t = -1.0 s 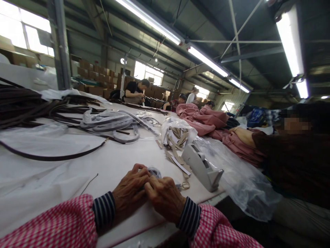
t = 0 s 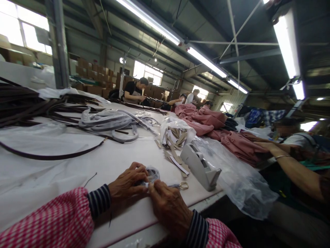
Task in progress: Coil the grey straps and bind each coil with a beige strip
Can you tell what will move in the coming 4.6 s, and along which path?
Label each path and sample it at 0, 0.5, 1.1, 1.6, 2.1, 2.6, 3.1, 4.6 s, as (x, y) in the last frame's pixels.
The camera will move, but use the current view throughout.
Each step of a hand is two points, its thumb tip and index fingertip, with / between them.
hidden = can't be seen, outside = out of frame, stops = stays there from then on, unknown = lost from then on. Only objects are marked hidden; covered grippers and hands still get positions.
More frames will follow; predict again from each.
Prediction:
beige strip: hidden hidden hidden hidden hidden hidden (177, 161) (161, 183)
left hand: (149, 189)/(148, 187) (148, 189)/(149, 187) (149, 191)/(151, 186) (150, 189)/(149, 188) (151, 189)/(151, 185) (151, 187)/(150, 189) (150, 187)/(148, 190) (144, 163)/(151, 168)
right hand: (155, 195)/(148, 189) (146, 192)/(149, 186) (149, 192)/(150, 186) (200, 165)/(198, 163) (217, 166)/(218, 171) (181, 171)/(182, 171) (185, 167)/(182, 168) (167, 184)/(170, 195)

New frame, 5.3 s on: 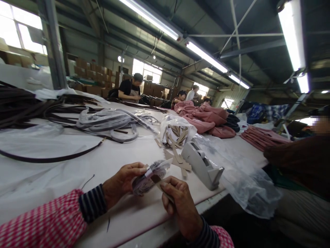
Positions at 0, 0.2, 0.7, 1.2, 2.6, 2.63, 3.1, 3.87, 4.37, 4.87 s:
grey strap in clear plastic sleeve: (150, 176) (150, 177) (154, 178) (149, 177) (149, 177) (149, 177) (139, 163) (152, 173) stops
beige strip: (162, 187) (154, 182) (151, 178) (150, 187) (151, 197) (150, 197) (161, 186) (174, 171) stops
left hand: (147, 170)/(147, 175) (147, 171)/(147, 177) (151, 180)/(148, 182) (150, 190)/(149, 186) (150, 187)/(149, 182) (150, 186)/(149, 182) (141, 161)/(140, 162) (152, 172)/(153, 171) (152, 172)/(150, 172) (151, 175)/(150, 177)
right hand: (161, 182)/(162, 192) (154, 182)/(152, 188) (156, 186)/(152, 191) (151, 191)/(151, 194) (156, 191)/(152, 196) (155, 191)/(152, 197) (173, 195)/(169, 205) (220, 165)/(220, 169) (221, 166)/(223, 168) (224, 179)/(230, 183)

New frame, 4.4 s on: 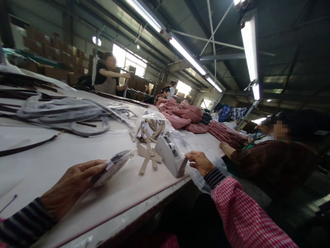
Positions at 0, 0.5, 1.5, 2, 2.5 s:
grey strap in clear plastic sleeve: (112, 167) (112, 166) (103, 162) (101, 158) (93, 162)
left hand: (112, 164)/(114, 165) (110, 167)/(111, 170) (108, 168)/(105, 169) (103, 160)/(102, 164) (90, 152)/(93, 162)
right hand: (185, 156)/(187, 157) (186, 166)/(191, 170) (105, 164)/(113, 172) (102, 155)/(110, 164) (98, 160)/(101, 167)

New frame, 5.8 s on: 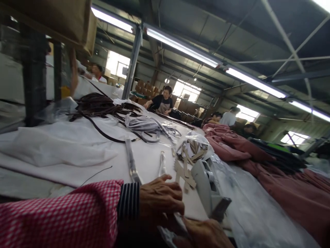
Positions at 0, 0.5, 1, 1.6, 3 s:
grey strap in clear plastic sleeve: (173, 224) (178, 196) (194, 246) (177, 228) (180, 220)
left hand: (174, 223)/(181, 213) (172, 175)/(164, 174) (198, 216)/(186, 207) (174, 209)/(165, 206) (177, 198)/(172, 197)

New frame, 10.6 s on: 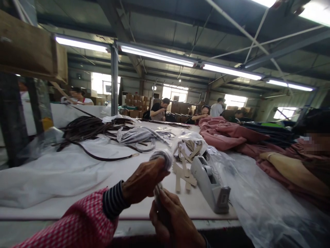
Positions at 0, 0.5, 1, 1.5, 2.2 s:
grey strap in clear plastic sleeve: (161, 162) (151, 192) (159, 205) (155, 197) (153, 196)
left hand: (167, 170)/(165, 173) (156, 215)/(147, 202) (161, 224)/(152, 210) (157, 215)/(158, 206) (152, 208)/(159, 199)
right hand: (162, 189)/(151, 197) (167, 203)/(169, 203) (162, 212)/(157, 195) (163, 201)/(159, 196) (159, 205)/(158, 203)

